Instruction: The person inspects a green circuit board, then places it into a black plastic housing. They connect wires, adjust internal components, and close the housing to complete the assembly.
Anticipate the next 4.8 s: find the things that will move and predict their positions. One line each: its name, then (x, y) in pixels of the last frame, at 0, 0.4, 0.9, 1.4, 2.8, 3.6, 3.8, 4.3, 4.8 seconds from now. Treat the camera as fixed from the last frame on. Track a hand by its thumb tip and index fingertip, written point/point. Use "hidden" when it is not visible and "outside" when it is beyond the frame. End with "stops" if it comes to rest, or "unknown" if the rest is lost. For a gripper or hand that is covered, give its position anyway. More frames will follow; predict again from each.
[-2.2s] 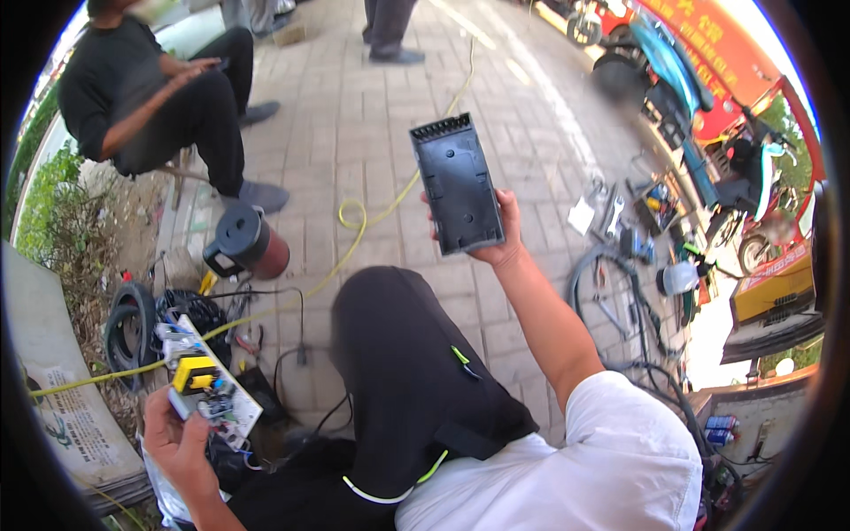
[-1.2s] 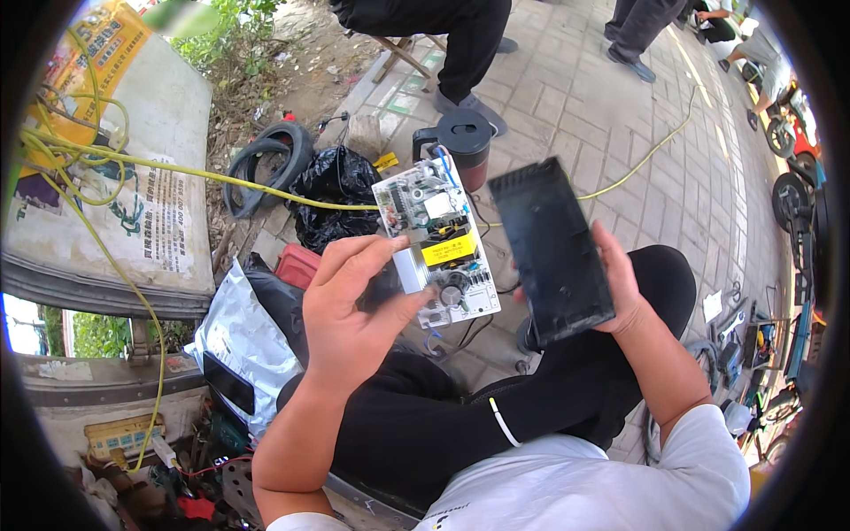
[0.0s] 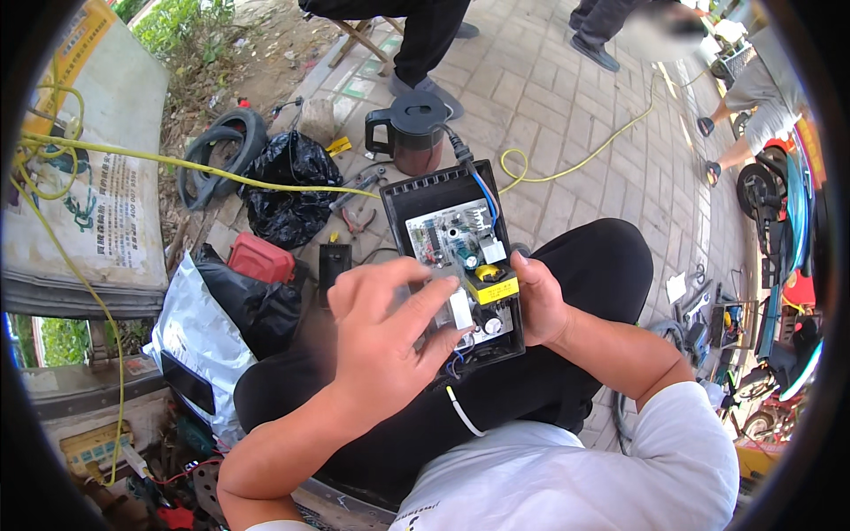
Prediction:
circuit board with yellow transformer: (461, 272) (462, 266) (462, 264) (462, 264) (463, 261) (487, 266) (500, 262) (515, 251) (521, 222)
black plastic housing base: (456, 267) (457, 262) (459, 262) (458, 262) (462, 259) (483, 265) (497, 260) (513, 250) (521, 224)
small black cooling fan: hidden hidden hidden hidden hidden hidden hidden (439, 321) (413, 274)
black power cable with strain relief: (461, 150) (471, 146) (465, 144) (469, 143) (469, 149) (500, 142) (518, 136) (540, 128) (553, 123)
left hand: (453, 331)/(445, 285) (452, 326)/(447, 282) (449, 327)/(446, 281) (456, 325)/(447, 273) (471, 337)/(455, 276) (411, 330)/(429, 287) (442, 322)/(446, 280) (442, 337)/(438, 316) (408, 281)/(407, 232)
right hand: (509, 242)/(442, 255) (517, 254)/(442, 258) (520, 263)/(441, 257) (520, 252)/(442, 258) (512, 261)/(434, 251) (553, 283)/(453, 249) (569, 272)/(464, 246) (583, 260)/(474, 236) (560, 215)/(490, 214)

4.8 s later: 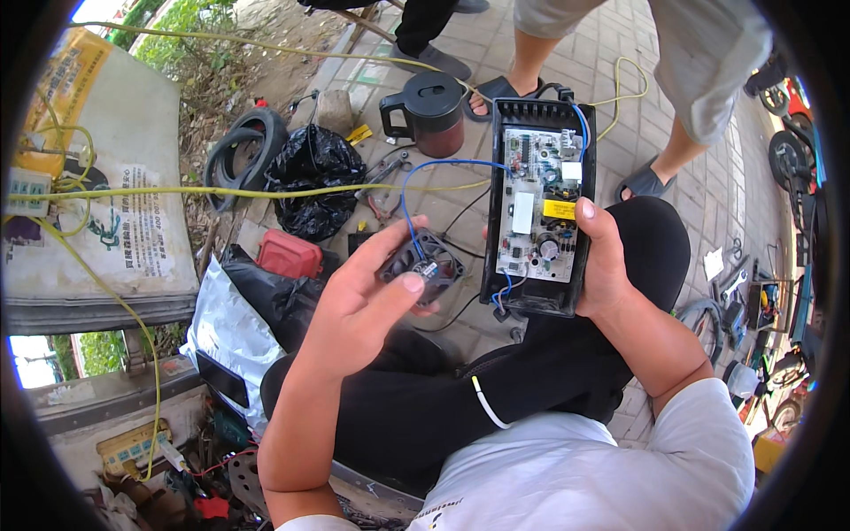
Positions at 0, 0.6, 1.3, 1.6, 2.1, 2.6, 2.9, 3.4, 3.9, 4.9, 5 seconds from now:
circuit board with yellow transformer: (538, 204) (531, 206) (505, 229) (508, 226) (501, 226) (504, 223) (490, 235) (514, 227) (548, 197) (545, 196) (541, 196)
black plastic housing base: (538, 207) (531, 209) (502, 231) (505, 227) (498, 226) (501, 223) (488, 239) (513, 232) (548, 200) (545, 199) (541, 200)
small black cooling fan: (424, 267) (450, 281) (519, 328) (516, 326) (514, 332) (522, 331) (523, 343) (533, 330) (553, 296) (536, 297) (541, 294)
black power cable with strain relief: (563, 93) (547, 101) (510, 118) (513, 115) (505, 112) (506, 109) (481, 123) (519, 108) (569, 89) (575, 86) (564, 91)
left hand: (417, 276)/(417, 223) (431, 297)/(432, 250) (479, 339)/(504, 315) (480, 339)/(499, 319) (479, 343)/(498, 324) (484, 353)/(497, 323) (497, 308)/(485, 253) (443, 276)/(434, 255) (504, 338)/(504, 327) (486, 311)/(497, 325) (478, 308)/(482, 315)
right hand: (578, 196)/(506, 196) (564, 182)/(503, 193) (520, 207)/(477, 220) (522, 211)/(477, 219) (520, 222)/(479, 221) (528, 217)/(480, 220) (519, 219)/(467, 234) (554, 201)/(484, 215) (599, 166)/(519, 165) (592, 181)/(511, 174) (587, 175)/(508, 173)

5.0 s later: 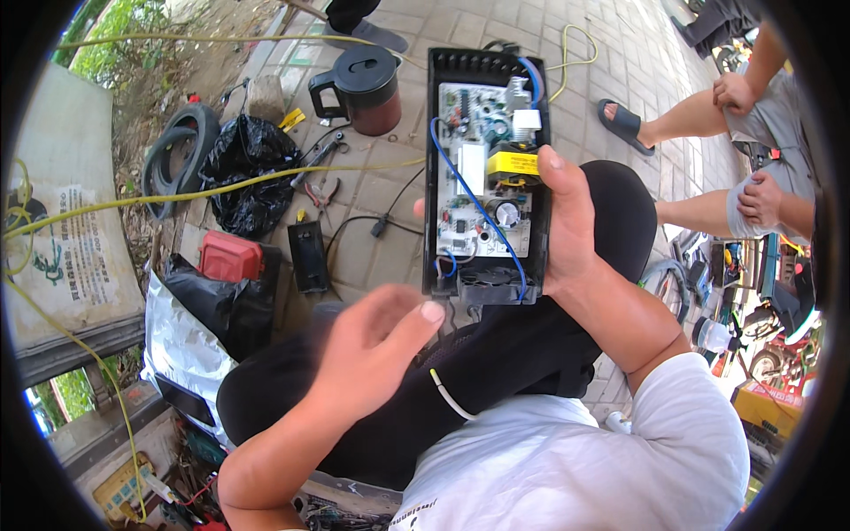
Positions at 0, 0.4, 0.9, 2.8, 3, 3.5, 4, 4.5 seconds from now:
circuit board with yellow transformer: (486, 170) (454, 196) (452, 215) (405, 319) (404, 318) (415, 296) (437, 239) (444, 226)
black plastic housing base: (486, 174) (454, 200) (449, 216) (407, 323) (405, 322) (411, 300) (434, 244) (442, 229)
small black cooling fan: (494, 283) (479, 318) (490, 339) (482, 392) (481, 391) (487, 387) (489, 352) (486, 343)
black power cable with strain relief: (510, 48) (465, 58) (449, 63) (314, 225) (311, 224) (363, 165) (420, 91) (443, 75)
left hand: (424, 304)/(430, 308) (416, 317)/(427, 275) (360, 302)/(356, 223) (331, 231)/(324, 222) (330, 232)/(323, 220) (280, 184)/(322, 173) (413, 287)/(354, 179) (421, 293)/(359, 229)
right hand: (542, 143)/(446, 146) (513, 165)/(422, 169) (518, 208)/(407, 204) (450, 359)/(399, 307) (449, 360)/(398, 305) (467, 321)/(397, 282) (496, 240)/(410, 230) (508, 230)/(413, 210)

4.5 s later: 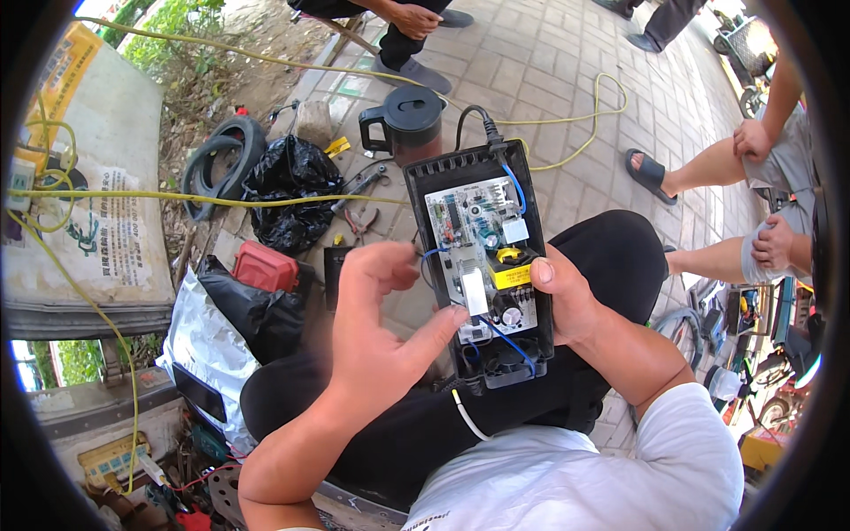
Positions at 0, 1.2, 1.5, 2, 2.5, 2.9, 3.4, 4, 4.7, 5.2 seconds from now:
circuit board with yellow transformer: (482, 259) (477, 275) (477, 273) (473, 278) (466, 280) (476, 268) (475, 272) (466, 268) (480, 263) (483, 260)
black plastic housing base: (479, 262) (474, 277) (476, 278) (470, 281) (462, 282) (472, 272) (470, 274) (461, 270) (475, 269) (480, 263)
small black cooling fan: (509, 361) (515, 378) (520, 378) (511, 377) (505, 378) (510, 371) (510, 373) (505, 375) (512, 368) (510, 358)
black power cable with strain relief: (491, 131) (475, 144) (471, 144) (460, 153) (459, 155) (478, 142) (480, 141) (464, 141) (488, 135) (496, 131)
left hand: (456, 314)/(409, 254) (430, 303)/(433, 283) (442, 312)/(450, 294) (441, 308)/(439, 285) (428, 295)/(439, 273) (428, 321)/(411, 285) (492, 350)/(451, 264) (475, 352)/(459, 261) (484, 343)/(437, 223) (505, 374)/(456, 244)
right hand: (535, 264)/(455, 243) (527, 283)/(450, 264) (534, 267)/(447, 264) (508, 288)/(447, 272) (504, 301)/(446, 269) (527, 286)/(447, 255) (524, 294)/(450, 253) (505, 293)/(449, 256) (530, 263)/(449, 252) (536, 253)/(449, 238)

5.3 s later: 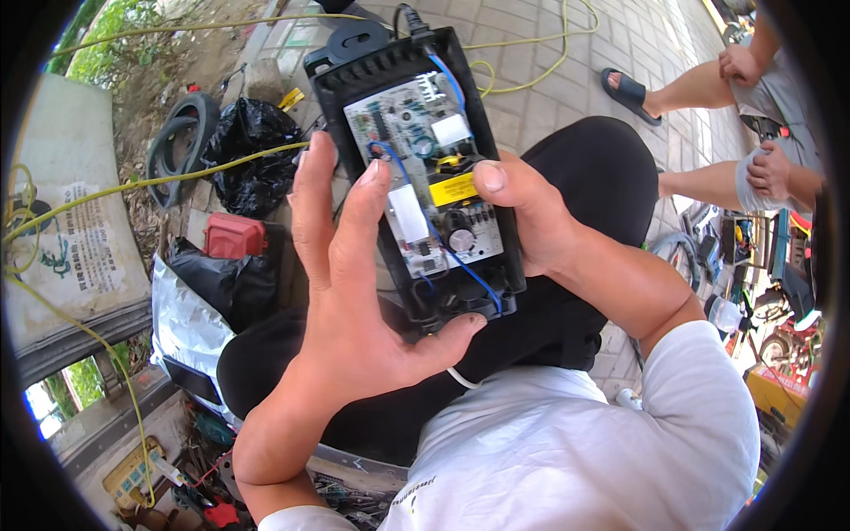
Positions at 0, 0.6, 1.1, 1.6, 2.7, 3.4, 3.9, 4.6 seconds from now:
circuit board with yellow transformer: (424, 175) (478, 157) (470, 156) (458, 157) (458, 147) (432, 130) (436, 132) hidden
black plastic housing base: (420, 179) (475, 162) (469, 158) (457, 163) (454, 153) (456, 164) (462, 160) (467, 149)
black plastic housing lid: (298, 223) (298, 223) (317, 227) (315, 206) (483, 100) (501, 94) (502, 81) (532, 39)
small black cooling fan: (471, 293) (512, 276) (490, 247) (485, 260) (449, 249) hidden hidden hidden
black power cable with strain relief: (414, 23) (472, 15) (470, 52) (456, 38) (472, 27) (427, 38) (431, 29) (435, 39)
left hand: (475, 318)/(370, 153) (320, 233)/(316, 228) (314, 246)/(304, 239) (305, 229)/(310, 219) (402, 177)/(353, 151) (428, 176)/(330, 128) (432, 163)/(332, 115) (456, 184)/(343, 114)
right hand: (481, 162)/(392, 161) (556, 115)/(444, 147) (504, 146)/(457, 157) (489, 151)/(437, 156) (466, 142)/(429, 140) (441, 151)/(406, 144) (468, 126)/(409, 126) (470, 147)/(423, 119)

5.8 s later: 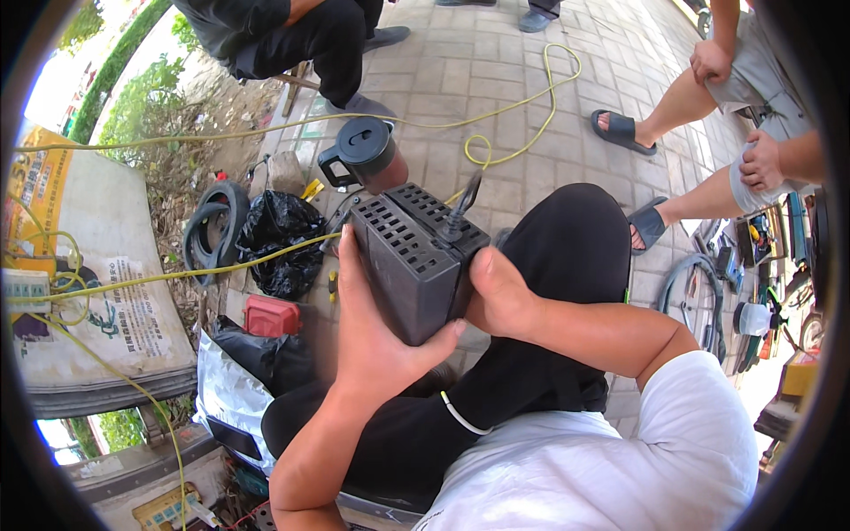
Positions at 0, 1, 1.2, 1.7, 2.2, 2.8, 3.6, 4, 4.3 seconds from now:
black plastic housing base: (458, 276) (454, 287) (450, 304) (443, 312) (442, 305) hidden hidden hidden hidden
black plastic housing lid: (409, 265) (372, 287) (388, 303) (389, 318) (390, 313) (391, 312) (363, 346) (349, 361) (367, 368)
black power cable with strain relief: (454, 223) (468, 280) (462, 298) (455, 306) (458, 302) (456, 303) hidden hidden hidden
left hand: (447, 324)/(341, 226) (356, 365)/(332, 209) (376, 365)/(363, 242) (379, 373)/(364, 260) (384, 374)/(364, 257) (380, 368)/(367, 261) (407, 365)/(367, 299) (356, 395)/(281, 339) (357, 397)/(318, 336)
right hand: (485, 247)/(406, 212) (486, 294)/(479, 276) (477, 312)/(469, 295) (467, 317)/(462, 305) (472, 315)/(464, 307) (466, 317)/(459, 303) (379, 397)/(319, 309) (403, 384)/(343, 311) (423, 390)/(365, 330)

